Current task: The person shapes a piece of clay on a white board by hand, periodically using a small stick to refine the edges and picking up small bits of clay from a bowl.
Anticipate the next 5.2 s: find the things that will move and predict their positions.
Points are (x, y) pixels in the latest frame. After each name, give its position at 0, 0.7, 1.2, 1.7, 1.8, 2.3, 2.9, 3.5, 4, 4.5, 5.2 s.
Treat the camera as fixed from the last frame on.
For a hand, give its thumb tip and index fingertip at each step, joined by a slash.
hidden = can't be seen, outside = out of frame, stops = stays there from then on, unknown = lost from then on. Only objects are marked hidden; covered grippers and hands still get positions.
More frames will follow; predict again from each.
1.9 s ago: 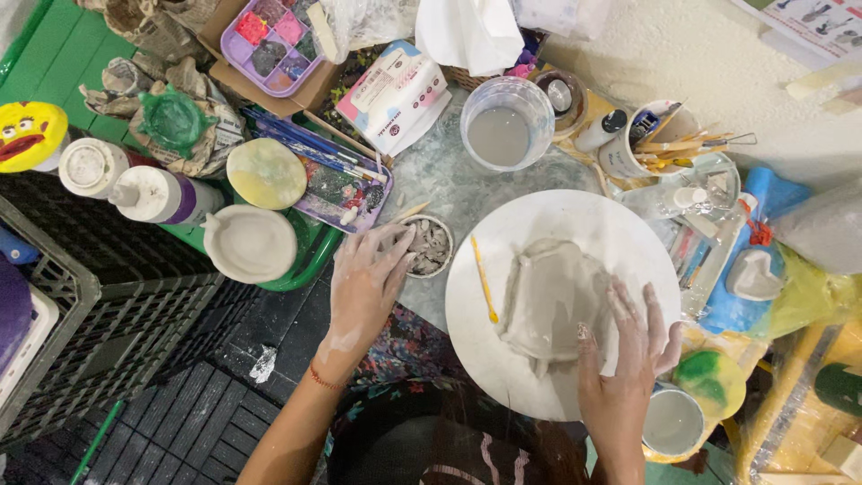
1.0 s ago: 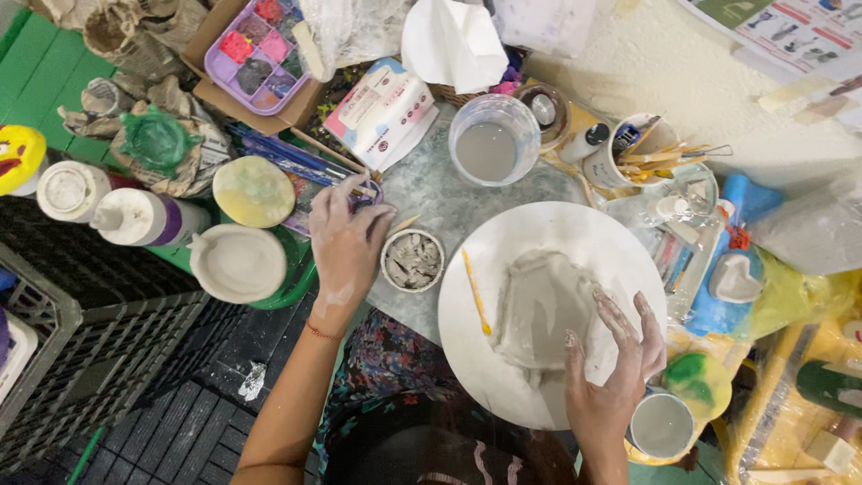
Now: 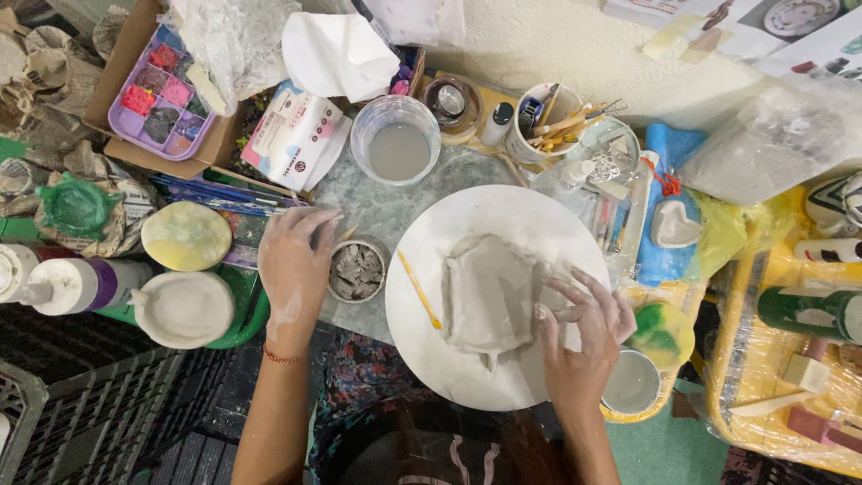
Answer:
left hand: (333, 224)/(333, 214) (467, 269)/(460, 224) (474, 255)/(458, 225) (473, 258)/(451, 208) (473, 256)/(453, 211) (475, 257)/(445, 208) (468, 258)/(438, 203) (471, 261)/(436, 209) (464, 263)/(435, 213) (462, 263)/(425, 201) (453, 252)/(417, 193)
right hand: (539, 310)/(547, 309) (507, 271)/(515, 252) (506, 267)/(514, 256) (502, 266)/(509, 250) (502, 266)/(509, 251) (507, 265)/(513, 247) (520, 260)/(523, 241) (509, 268)/(515, 250) (510, 266)/(522, 260) (516, 274)/(525, 267) (521, 272)/(526, 251)

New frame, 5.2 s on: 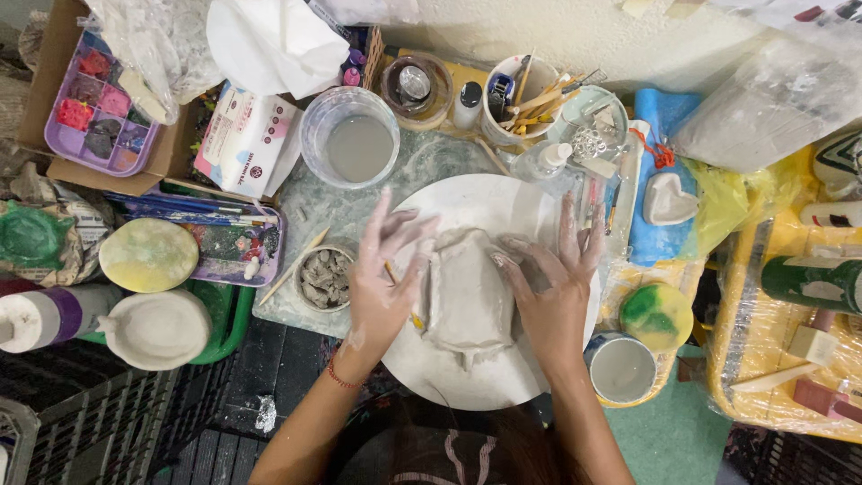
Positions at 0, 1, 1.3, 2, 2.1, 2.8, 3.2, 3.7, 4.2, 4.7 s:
left hand: (429, 251)/(384, 190) (450, 280)/(401, 226) (454, 281)/(412, 233) (444, 287)/(397, 243) (443, 288)/(397, 244) (422, 310)/(397, 251) (405, 319)/(392, 267) (410, 343)/(399, 285) (401, 366)/(386, 298) (397, 362)/(375, 300)
right hand: (505, 266)/(510, 244) (543, 304)/(556, 297) (528, 330)/(537, 300) (511, 314)/(519, 283) (511, 317)/(521, 285) (520, 323)/(519, 289) (532, 346)/(518, 309) (529, 364)/(514, 327) (531, 376)/(510, 339) (534, 367)/(525, 328)

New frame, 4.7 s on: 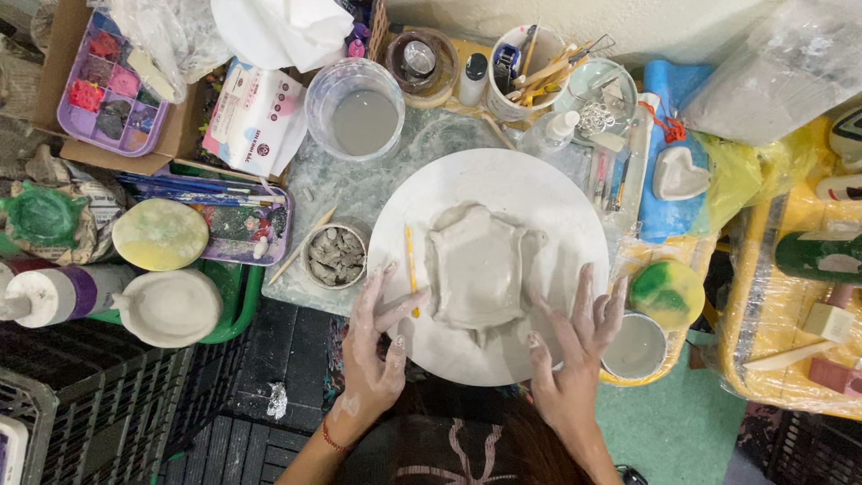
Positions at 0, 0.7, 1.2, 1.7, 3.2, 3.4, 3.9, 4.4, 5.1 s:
left hand: (400, 331)/(378, 272) (421, 354)/(406, 290) (416, 357)/(401, 290) (455, 343)/(410, 275) (473, 331)/(444, 259) (463, 331)/(436, 252) (447, 325)/(427, 254) (446, 327)/(411, 264) (432, 317)/(408, 285)
right hand: (537, 340)/(529, 302) (533, 337)/(525, 304) (533, 339)/(527, 307) (518, 341)/(561, 261) (510, 328)/(551, 248) (513, 326)/(552, 249) (524, 321)/(555, 253) (523, 325)/(553, 257) (552, 311)/(568, 280)

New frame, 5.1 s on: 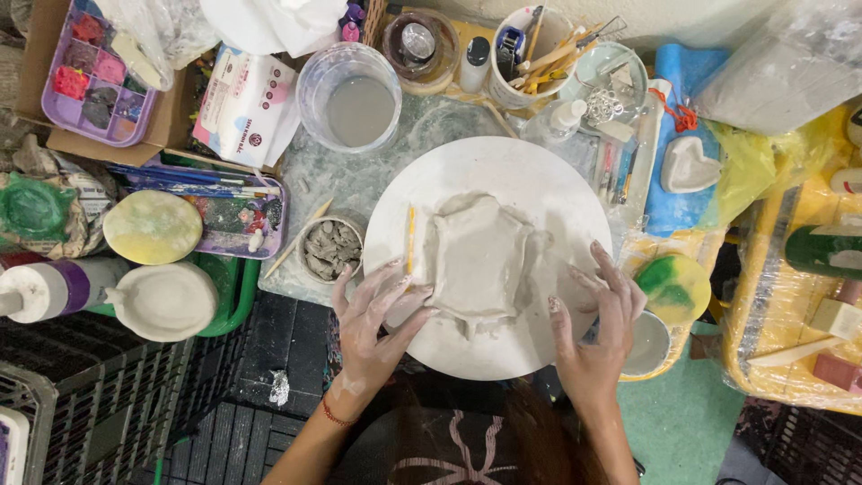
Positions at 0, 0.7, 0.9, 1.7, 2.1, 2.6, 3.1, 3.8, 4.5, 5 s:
grey clay dish: (478, 260) (483, 259) (481, 258) (475, 250) (476, 251) (478, 251) (474, 258) (471, 211) (474, 216) (468, 231)
left hand: (431, 312)/(406, 280) (429, 260)/(419, 217) (436, 229)/(429, 180) (441, 225)/(416, 156) (441, 232)/(422, 161) (448, 230)/(428, 156) (447, 229)/(425, 159) (440, 202)/(435, 138) (437, 198)/(440, 132) (435, 198)/(456, 156)
right hand: (555, 306)/(572, 275) (566, 260)/(576, 231) (548, 237)/(534, 211) (524, 240)/(500, 200) (521, 239)/(500, 202) (510, 233)/(494, 196) (506, 236)/(492, 199) (496, 208)/(498, 180) (505, 208)/(503, 170) (507, 200)/(495, 163)

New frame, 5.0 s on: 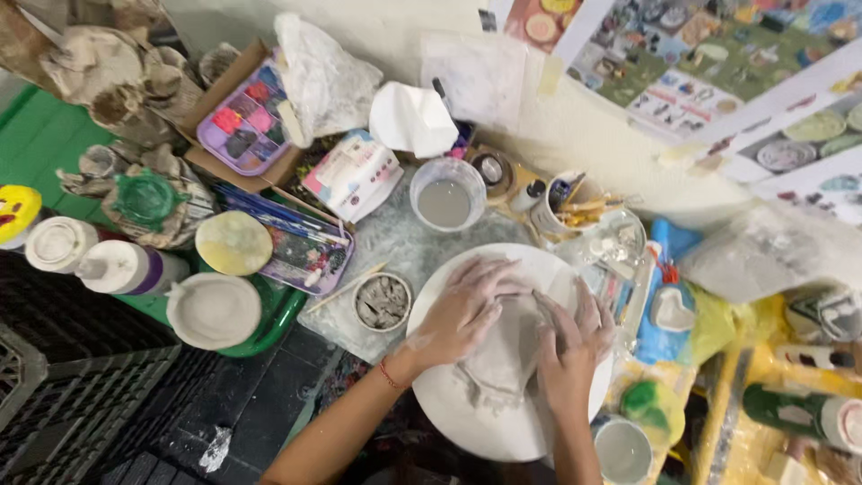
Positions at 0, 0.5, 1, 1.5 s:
grey clay dish: (509, 345) (491, 343) (501, 353) (504, 355)
left hand: (499, 309)/(523, 283) (449, 316)/(455, 275) (370, 324)/(364, 295) (394, 324)/(393, 311)
right hand: (542, 330)/(540, 297) (533, 334)/(528, 309) (525, 352)/(537, 317) (513, 355)/(526, 317)

